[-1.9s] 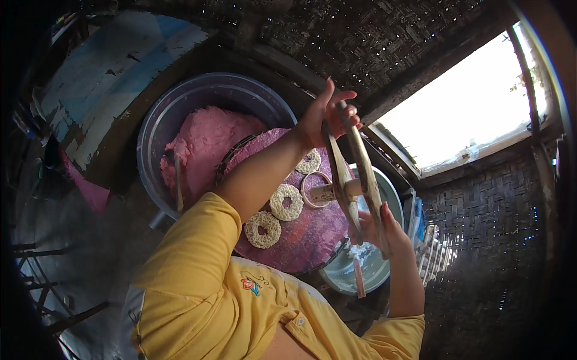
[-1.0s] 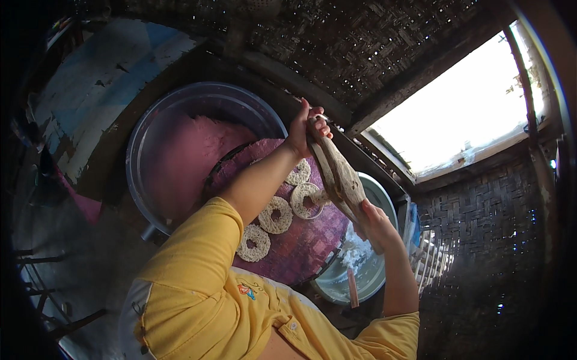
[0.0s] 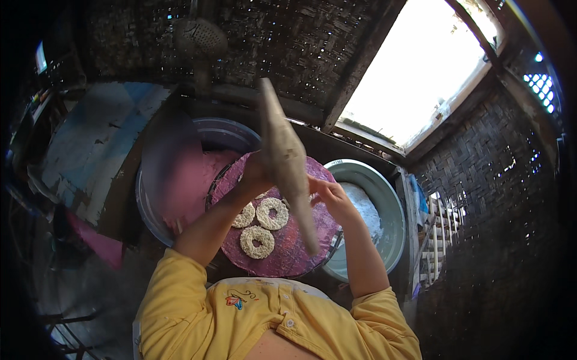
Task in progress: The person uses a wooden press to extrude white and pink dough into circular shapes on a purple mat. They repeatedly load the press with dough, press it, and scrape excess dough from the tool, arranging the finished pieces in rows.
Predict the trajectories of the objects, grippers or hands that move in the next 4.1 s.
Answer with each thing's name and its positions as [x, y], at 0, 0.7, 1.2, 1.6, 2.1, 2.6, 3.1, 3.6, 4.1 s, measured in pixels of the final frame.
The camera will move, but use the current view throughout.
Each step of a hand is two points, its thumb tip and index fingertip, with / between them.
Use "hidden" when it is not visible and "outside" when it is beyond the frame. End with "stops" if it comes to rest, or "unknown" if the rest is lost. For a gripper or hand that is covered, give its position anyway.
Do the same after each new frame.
wooden press barrel with handles: [278, 169] [154, 234] [177, 238] [180, 235] [204, 227] [307, 239] [303, 235] [301, 227] [310, 222]
wooden press plunger with handles: [288, 162] [138, 231] [158, 230] [162, 227] [204, 220] [322, 232] [313, 234] [311, 225] [316, 217]
small ring mold: [303, 194] [311, 192] [292, 245] stops
left hand: [281, 164]/[282, 146] [141, 211]/[154, 219] [159, 215]/[174, 217] [169, 215]/[183, 211] [224, 223]/[220, 205] [274, 130]/[314, 140] [258, 155]/[285, 166] [259, 136]/[287, 151] [299, 208]/[295, 220]
right hand: [316, 183]/[300, 181] [328, 195]/[331, 198] [312, 242]/[316, 244] [310, 238]/[315, 239] [303, 250]/[300, 238] [352, 257]/[324, 269] [337, 251]/[328, 265] [328, 249]/[327, 250] [334, 249]/[324, 251]

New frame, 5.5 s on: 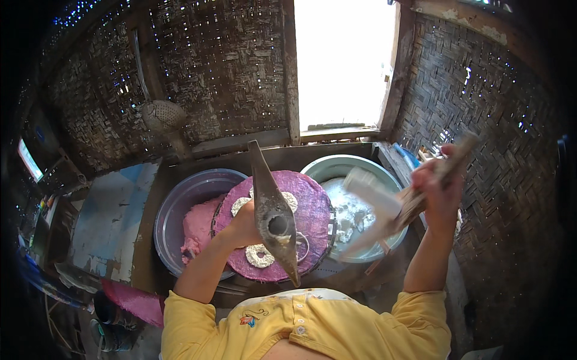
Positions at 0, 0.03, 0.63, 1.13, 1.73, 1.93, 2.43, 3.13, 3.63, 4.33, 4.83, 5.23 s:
wooden press barrel with handles: [275, 220] [275, 218] [172, 238] [142, 257] [168, 253] [196, 247] [348, 213] [331, 196] [342, 204] [319, 191] [336, 202] [325, 194]
wooden press plunger with handles: [410, 205] [403, 197] [254, 210] [212, 239] [243, 245] [276, 239] [345, 258] [335, 244] [338, 250] [334, 236] [341, 250] [334, 242]
wooden-handled spatula: [382, 245] [382, 245] [379, 237] [401, 207] [396, 213] [391, 218] [412, 178] [410, 165] [406, 184] [391, 185] [399, 180] [392, 171]
lump of white dough: hidden hidden hidden [375, 214] [375, 224] [372, 222] [367, 195] [332, 181] [347, 196] [319, 186] [339, 195] [323, 182]
left hand: [288, 237]/[289, 214] [287, 234]/[289, 208] [171, 230]/[177, 219] [140, 249]/[146, 245] [174, 244]/[174, 239] [193, 225]/[204, 217] [356, 226]/[351, 200] [336, 206]/[330, 191] [346, 216]/[342, 200] [320, 184]/[327, 176] [342, 211]/[340, 197] [325, 196]/[326, 187]
right hand: [415, 180]/[428, 152] [437, 165]/[455, 145] [366, 235]/[378, 231] [406, 208]/[409, 212] [398, 217]/[399, 217] [401, 216]/[402, 214] [428, 182]/[419, 168] [413, 173]/[420, 162] [375, 197]/[375, 193] [396, 195]/[401, 180] [364, 198]/[369, 191] [402, 180]/[408, 168]

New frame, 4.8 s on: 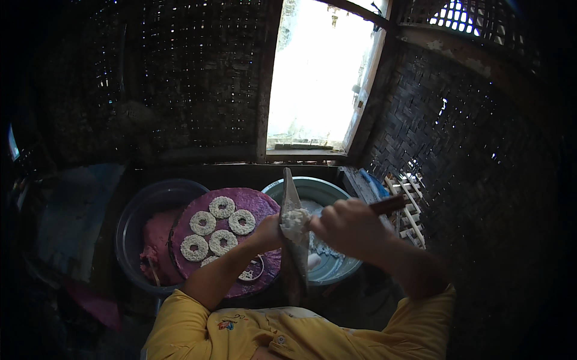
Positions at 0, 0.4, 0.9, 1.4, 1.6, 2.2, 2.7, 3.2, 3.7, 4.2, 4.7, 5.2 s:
wooden press barrel with handles: [294, 228] [283, 218] [293, 226] [287, 212] [294, 213] [283, 212] [274, 206] [215, 196] [227, 231] [236, 238] [228, 208] [233, 216]
wooden press plunger with handles: [297, 274] [290, 267] [287, 274] [302, 258] [301, 262] [294, 261] [288, 265] [283, 255] [291, 224] [247, 220] [217, 161] [222, 170]
wooden-handled spatula: [356, 212] [351, 204] [355, 211] [329, 203] [310, 218] [320, 231] [319, 242] hidden hidden hidden hidden [339, 263]
lump of white dough: [296, 221] [281, 207] [295, 221] [288, 200] [293, 205] [285, 210] [289, 232] hidden hidden hidden hidden hidden
left hand: [299, 237]/[299, 223] [283, 220]/[286, 211] [298, 239]/[294, 223] [290, 215]/[293, 203] [285, 215]/[289, 202] [278, 201]/[287, 199] [274, 206]/[280, 202] [234, 208]/[240, 199] [240, 252]/[239, 227] [247, 255]/[242, 237] [218, 219]/[237, 206] [222, 229]/[241, 212]
right hand: [320, 227]/[325, 221] [359, 213]/[366, 201] [328, 226]/[328, 222] [338, 215]/[341, 211] [322, 232]/[325, 228] [325, 244]/[333, 236] [327, 251]/[332, 242] [334, 243]/[279, 252] [283, 254]/[297, 193] [248, 276]/[246, 230] [292, 220]/[285, 204] [232, 241]/[239, 226]

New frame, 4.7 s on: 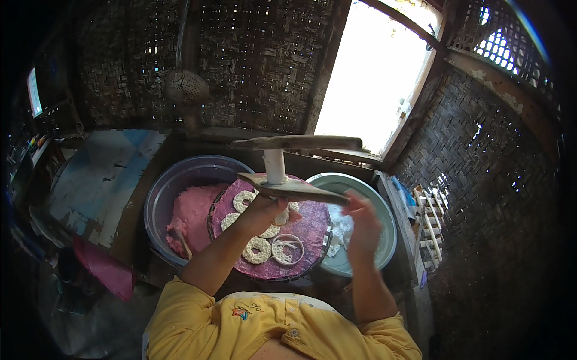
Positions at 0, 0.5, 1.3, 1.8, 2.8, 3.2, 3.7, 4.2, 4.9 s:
wooden press barrel with handles: [290, 190] [292, 199] [303, 222] [345, 251] [305, 232] [288, 235] [306, 206] [233, 243] [225, 242]
wooden press plunger with handles: [287, 144] [289, 153] [334, 207] [360, 209] [320, 217] [302, 221] [325, 187] [203, 228] [192, 231]
left hand: [281, 200]/[296, 190] [283, 210]/[297, 197] [302, 253]/[312, 223] [306, 190]/[311, 124] [262, 172]/[273, 172] [239, 172]/[254, 173] [293, 228]/[306, 200] [225, 237]/[232, 223] [217, 236]/[223, 237]
right hand: [357, 209]/[348, 194] [288, 222]/[298, 209] [357, 251]/[324, 242] [371, 241]/[342, 271] [351, 233]/[338, 248] [334, 241]/[320, 255] [345, 226]/[324, 225] [305, 251]/[311, 252] [306, 250]/[309, 252]

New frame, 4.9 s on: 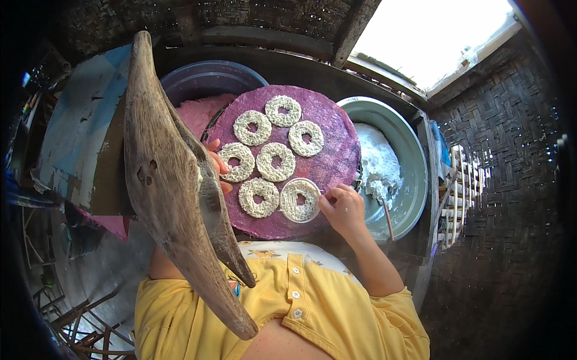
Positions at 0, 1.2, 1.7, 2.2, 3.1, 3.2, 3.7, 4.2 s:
wooden press barrel with handles: [214, 198] [218, 200] [219, 201] [215, 208] [213, 214] [191, 189] [292, 205] [308, 196]
wooden press plunger with handles: [169, 186] [178, 182] [177, 183] [172, 191] [180, 203] [214, 181] [336, 183] [332, 177]
small ring mold: [301, 200] [329, 170] [327, 172] [327, 172] [287, 202] stops
left hand: [203, 191]/[213, 189] [203, 205]/[213, 190] [204, 208]/[213, 188] [210, 211]/[221, 187] [205, 224]/[207, 187] [226, 204]/[217, 167] [223, 59]/[297, 44] [236, 101]/[276, 86]
right hand: [323, 199]/[326, 200] [350, 172]/[355, 175] [356, 211]/[356, 198] [290, 242]/[300, 235] [293, 229]/[290, 214] [292, 249]/[289, 219] [387, 226]/[321, 233] [373, 206]/[344, 216]

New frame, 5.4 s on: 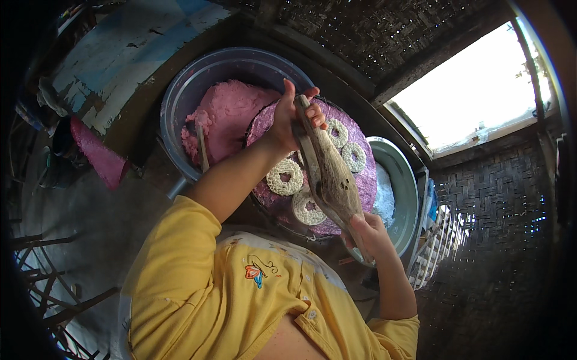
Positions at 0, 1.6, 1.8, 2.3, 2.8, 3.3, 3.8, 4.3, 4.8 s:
wooden press barrel with handles: [316, 180] [203, 168] [208, 166] [336, 166] [365, 205] [354, 197] [369, 201] [375, 202] [385, 203]
wooden press plunger with handles: [335, 180] [181, 149] [185, 148] [361, 173] [381, 206] [364, 195] [376, 202] [387, 202] [396, 204]
small ring mold: [310, 207] [340, 214] [335, 217] [345, 215] stops
left hand: [281, 78]/[317, 88] [234, 136]/[237, 118] [238, 136]/[241, 120] [337, 184]/[344, 166] [351, 112]/[380, 131] [331, 101]/[363, 117] [351, 113]/[376, 132] [375, 178]/[358, 201] [364, 209]/[352, 206]
right hand: [352, 216]/[343, 224] [358, 216]/[359, 217] [355, 219]/[357, 220] [376, 229]/[331, 217] [397, 231]/[374, 246] [380, 222]/[365, 243] [390, 232]/[378, 248] [401, 237]/[376, 249] [403, 237]/[381, 246]

